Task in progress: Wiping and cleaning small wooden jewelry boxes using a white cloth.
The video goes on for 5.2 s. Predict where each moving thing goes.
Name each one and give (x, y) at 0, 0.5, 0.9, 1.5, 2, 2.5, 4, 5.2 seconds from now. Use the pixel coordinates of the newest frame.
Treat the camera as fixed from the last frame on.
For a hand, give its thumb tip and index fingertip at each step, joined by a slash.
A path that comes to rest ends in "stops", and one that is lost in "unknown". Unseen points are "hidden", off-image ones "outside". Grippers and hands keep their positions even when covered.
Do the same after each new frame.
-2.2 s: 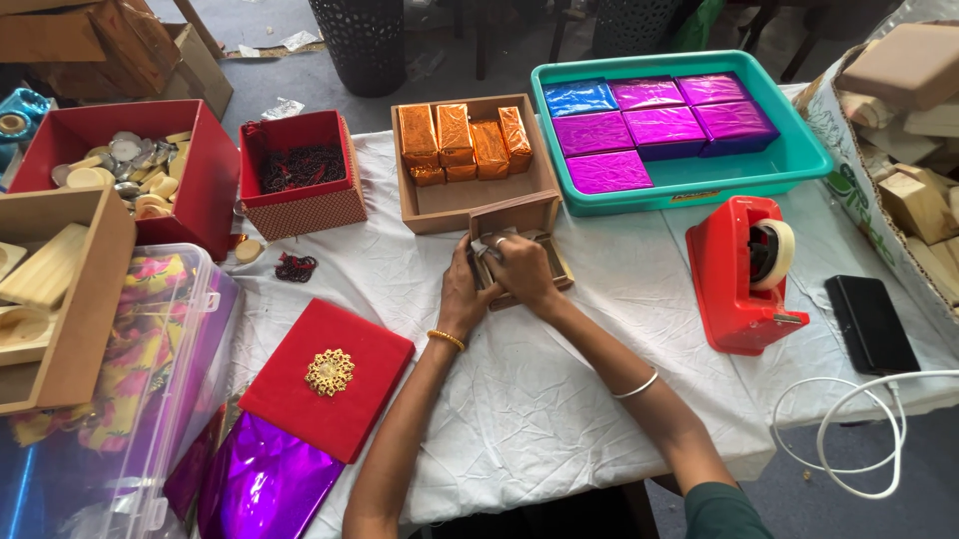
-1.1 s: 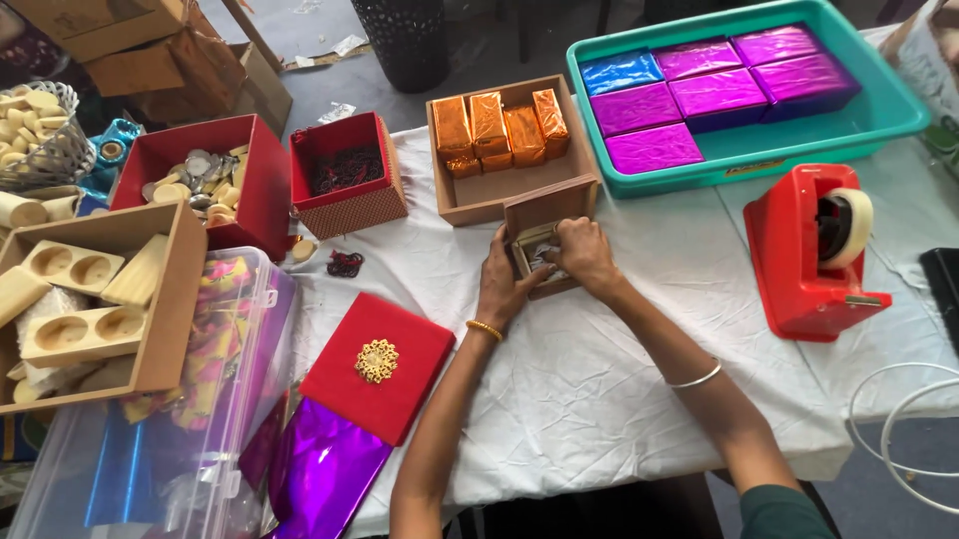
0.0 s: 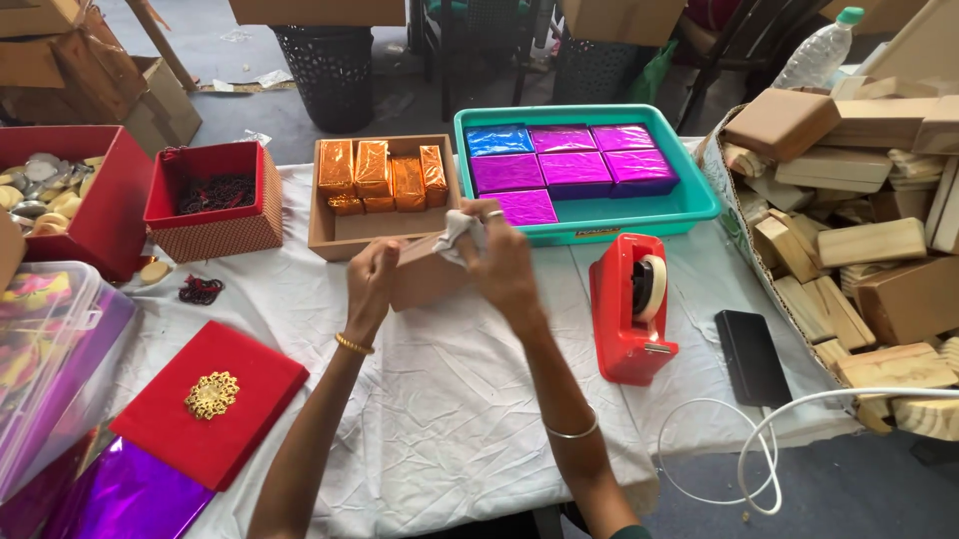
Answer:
small hinged wooden jewelry box: (429, 271) (394, 257) (376, 256) (373, 255) (391, 258) (403, 265) (426, 287) (428, 280)
white cloth: (457, 232) (437, 240) (412, 267) (412, 262) (463, 237) (434, 237) (438, 254) (438, 250)
left hand: (396, 244)/(405, 251) (429, 281)/(417, 241) (418, 270)/(413, 247) (429, 279)/(420, 249) (438, 278)/(423, 245) (447, 282)/(428, 251) (445, 285)/(430, 266) (444, 278)/(421, 260)
right hand: (456, 230)/(465, 213) (441, 239)/(420, 220) (405, 266)/(397, 230) (411, 255)/(400, 230) (420, 256)/(421, 229) (424, 247)/(435, 213) (423, 269)/(431, 236) (456, 241)/(446, 246)

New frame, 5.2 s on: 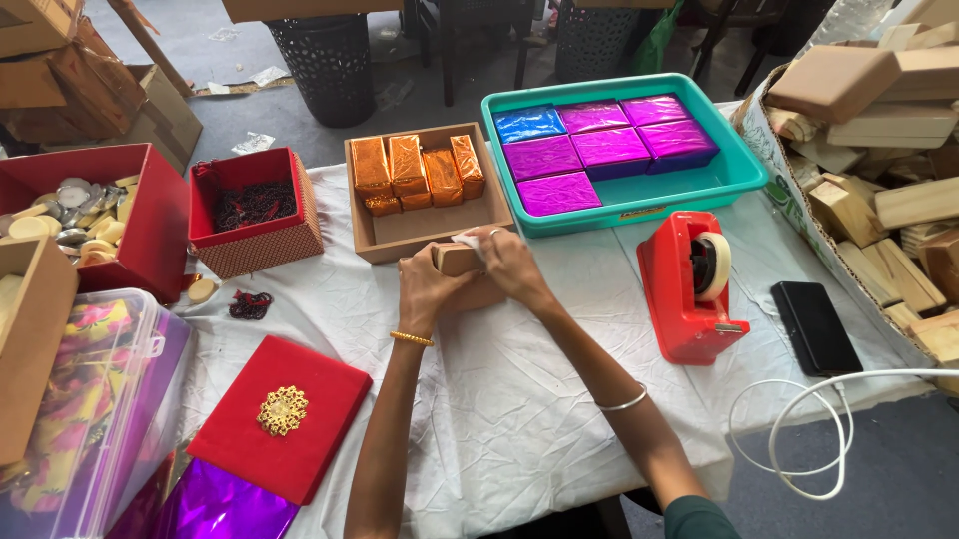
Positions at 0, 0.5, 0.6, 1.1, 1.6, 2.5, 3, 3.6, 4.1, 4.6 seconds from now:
small hinged wooden jewelry box: (462, 273) (463, 283) (464, 286) (460, 283) (447, 283) (459, 286) (460, 284) (456, 281) (447, 281) (426, 247)
white cloth: (468, 241) (488, 255) (485, 259) (492, 264) (470, 271) (489, 268) (489, 266) (480, 264) (473, 270) (479, 215)
left hand: (478, 269)/(452, 252) (470, 288)/(438, 267) (476, 292)/(446, 266) (481, 296)/(450, 266) (487, 304)/(452, 273) (474, 295)/(438, 275) (477, 295)/(441, 273) (478, 294)/(441, 274) (475, 293)/(447, 272) (427, 241)/(409, 232)
right hand: (486, 230)/(474, 236) (493, 255)/(486, 243) (486, 263)/(478, 247) (492, 282)/(484, 250) (471, 291)/(462, 248) (496, 280)/(487, 246) (491, 286)/(480, 248) (486, 281)/(472, 242) (474, 282)/(455, 244) (481, 225)/(476, 188)

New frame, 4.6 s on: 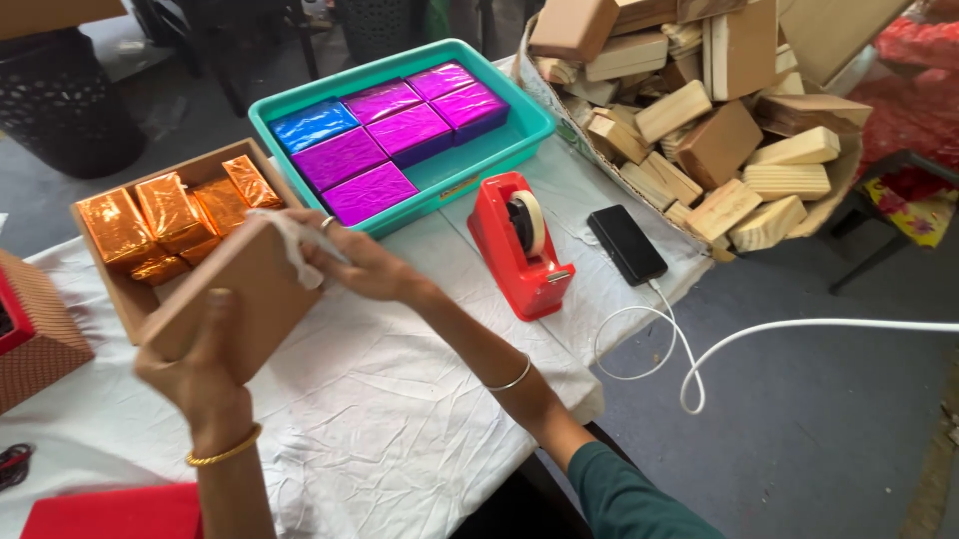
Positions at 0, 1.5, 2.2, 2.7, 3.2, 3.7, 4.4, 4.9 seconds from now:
small hinged wooden jewelry box: (240, 299) (254, 308) (282, 309) (301, 334) (274, 295) (276, 298) (269, 309) (306, 309)
white cloth: (297, 243) (294, 235) (312, 224) (290, 257) (287, 262) (286, 269) (270, 251) (312, 262)
left hand: (236, 294)/(213, 289) (234, 295)/(216, 293) (254, 331)/(254, 300) (327, 328)/(312, 311) (311, 311)/(281, 308) (309, 309)/(278, 304) (229, 285)/(245, 279) (280, 289)/(289, 281)
right hand: (302, 252)/(283, 214) (303, 254)/(292, 223) (313, 238)/(302, 225) (296, 257)/(305, 278) (291, 257)/(266, 259) (293, 253)/(249, 262) (286, 256)/(276, 199) (315, 267)/(308, 227)

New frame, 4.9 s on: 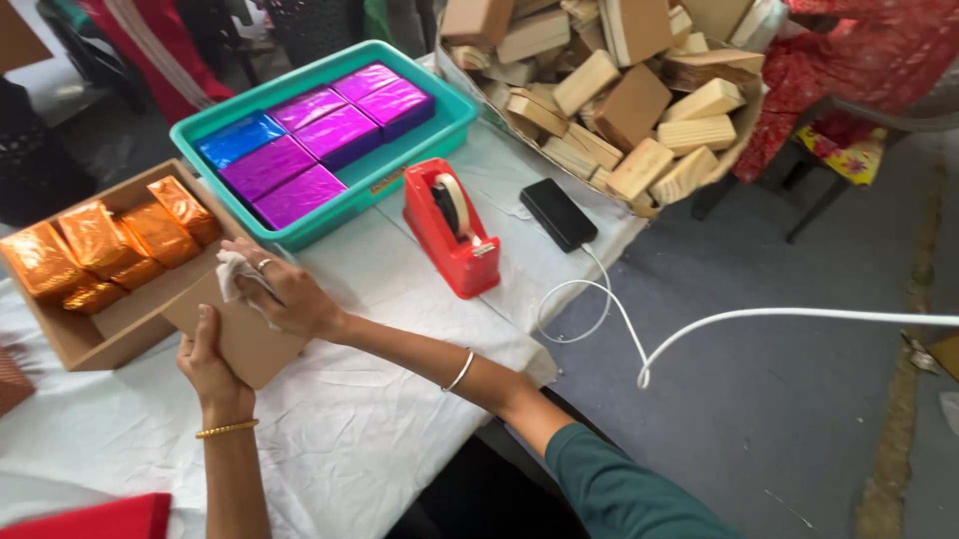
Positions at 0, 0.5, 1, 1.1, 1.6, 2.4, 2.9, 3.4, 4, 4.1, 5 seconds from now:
small hinged wooden jewelry box: (240, 325) (266, 298) (208, 318) (227, 314) (195, 329) (203, 327) (245, 322) (231, 317) (230, 318) (233, 320) (228, 311)
white cloth: (235, 275) (289, 258) (253, 293) (262, 275) (243, 305) (242, 311) (264, 282) (220, 358) (237, 316) (238, 304) (181, 354)
left hand: (207, 307)/(217, 299) (273, 331)/(273, 338) (204, 341)/(223, 330) (221, 336)/(232, 326) (195, 350)/(218, 332) (191, 349)/(224, 330) (229, 340)/(259, 336) (189, 343)/(241, 324) (190, 335)/(238, 322) (192, 329)/(237, 323) (147, 347)/(213, 311)
right hand: (239, 280)/(227, 240) (285, 270)/(284, 248) (258, 317)/(247, 281) (267, 295)/(261, 266) (248, 322)/(248, 282) (240, 322)/(237, 287) (264, 285)/(263, 270) (235, 339)/(221, 313) (250, 304)/(233, 297) (248, 298)/(227, 290) (227, 405)/(181, 342)

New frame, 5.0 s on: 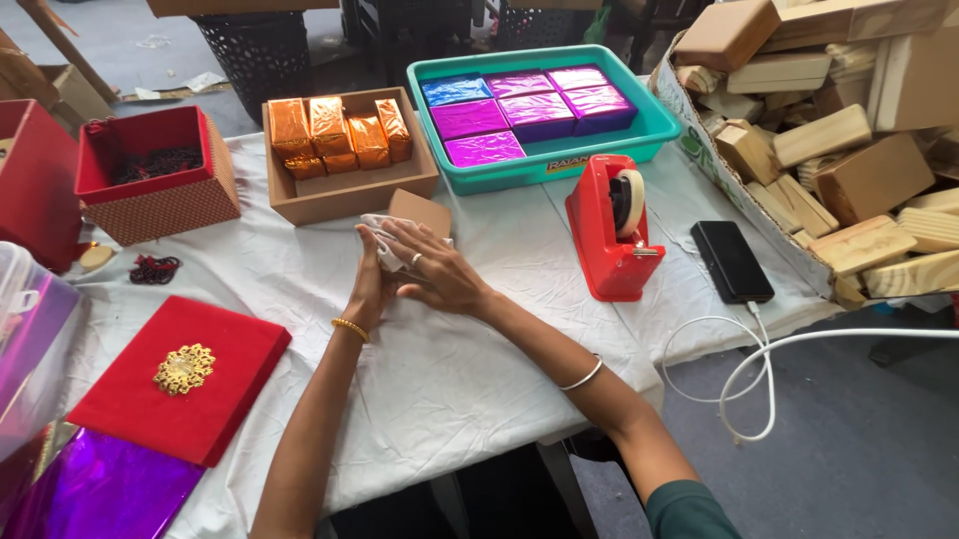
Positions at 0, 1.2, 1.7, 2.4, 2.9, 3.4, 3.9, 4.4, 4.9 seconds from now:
small hinged wooden jewelry box: (415, 229) (417, 267) (411, 263) (414, 261) (417, 264) (415, 263) (415, 261) (424, 251) (417, 257)
white cloth: (382, 240) (404, 225) (407, 215) (410, 211) (415, 219) (409, 216) (420, 210) (394, 241) (429, 220)
left hand: (357, 228)/(402, 226) (345, 230)/(410, 247) (343, 229)/(401, 234) stops
right hand: (395, 294)/(384, 232) (412, 266)/(400, 224) (411, 256)/(406, 217) (417, 260)/(409, 217) (419, 259)/(417, 208) (402, 277)/(410, 217) (420, 255)/(415, 207) (403, 279)/(390, 237) (405, 262)/(427, 210)

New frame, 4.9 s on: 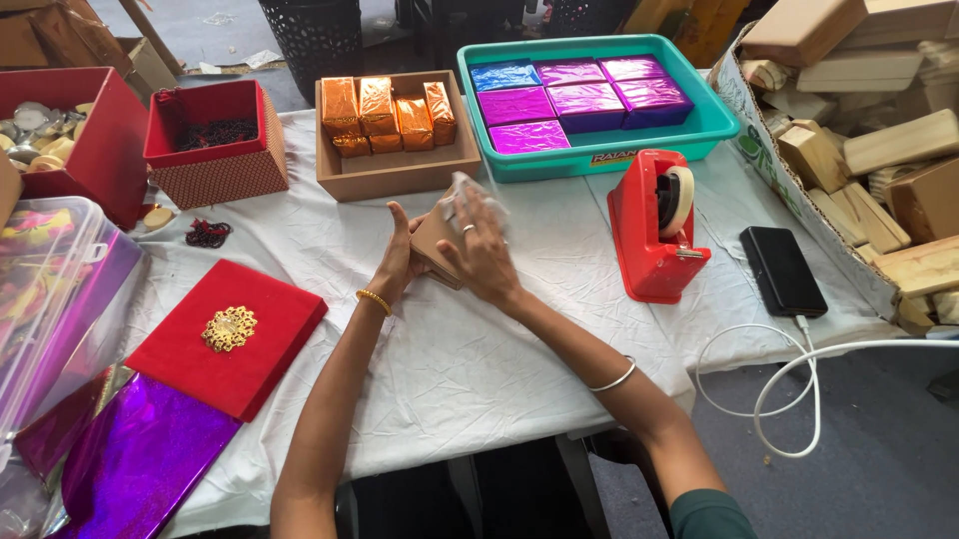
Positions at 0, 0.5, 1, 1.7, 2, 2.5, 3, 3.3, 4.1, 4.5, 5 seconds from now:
white cloth: (465, 202) (439, 207) (463, 191) (464, 190) (445, 196) (468, 187) (418, 216) (458, 190) (460, 192) (447, 189) (414, 221)
right hand: (438, 241)/(463, 192) (449, 230)/(449, 202) (469, 218)/(464, 189) (457, 228)/(463, 180) (433, 251)/(458, 192) (470, 210)/(467, 190) (423, 269)/(422, 211) (455, 228)/(460, 186) (447, 237)/(470, 180) (446, 227)/(440, 189) (413, 276)/(406, 223)

